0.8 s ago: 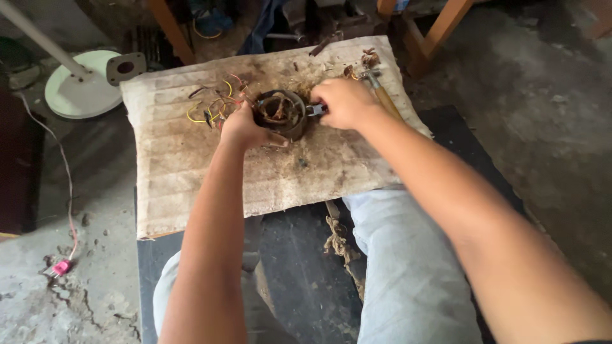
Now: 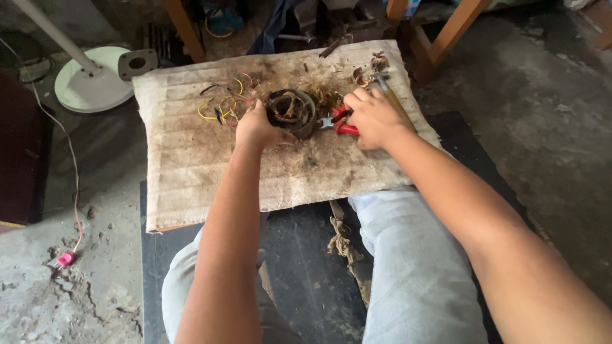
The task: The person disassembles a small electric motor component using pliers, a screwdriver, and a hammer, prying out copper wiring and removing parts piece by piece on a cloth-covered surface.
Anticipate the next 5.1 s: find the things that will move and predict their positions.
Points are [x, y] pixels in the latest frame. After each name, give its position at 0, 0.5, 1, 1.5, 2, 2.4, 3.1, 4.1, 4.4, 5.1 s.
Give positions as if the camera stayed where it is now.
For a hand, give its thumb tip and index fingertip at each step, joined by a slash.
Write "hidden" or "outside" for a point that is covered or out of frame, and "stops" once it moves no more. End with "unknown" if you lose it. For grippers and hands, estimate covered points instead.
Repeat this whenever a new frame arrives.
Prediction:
red-handled pliers: [339, 120] [339, 126] [329, 102] [319, 107] [324, 115] [329, 114] [318, 117] [316, 112] [307, 91] [329, 104]
right hand: [363, 144]/[358, 133] [364, 139]/[350, 132] [362, 111]/[346, 107] [349, 117]/[341, 97] [340, 131]/[339, 124] [353, 135]/[348, 122] [329, 137]/[329, 128] [329, 131]/[327, 120] [326, 105]/[324, 103] [351, 119]/[352, 106]

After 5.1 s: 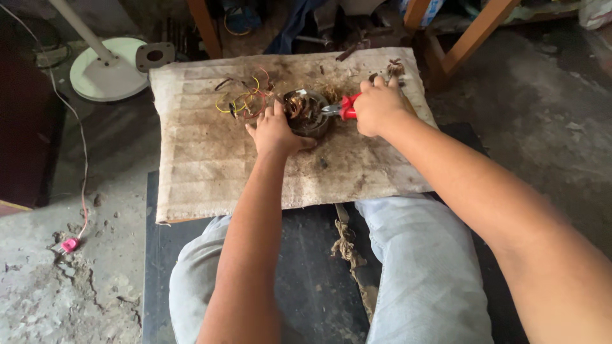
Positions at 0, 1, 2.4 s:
red-handled pliers: [346, 108] [330, 118] [347, 117]
right hand: [367, 124]/[368, 111] [352, 129]/[353, 122] [366, 140]/[363, 127]

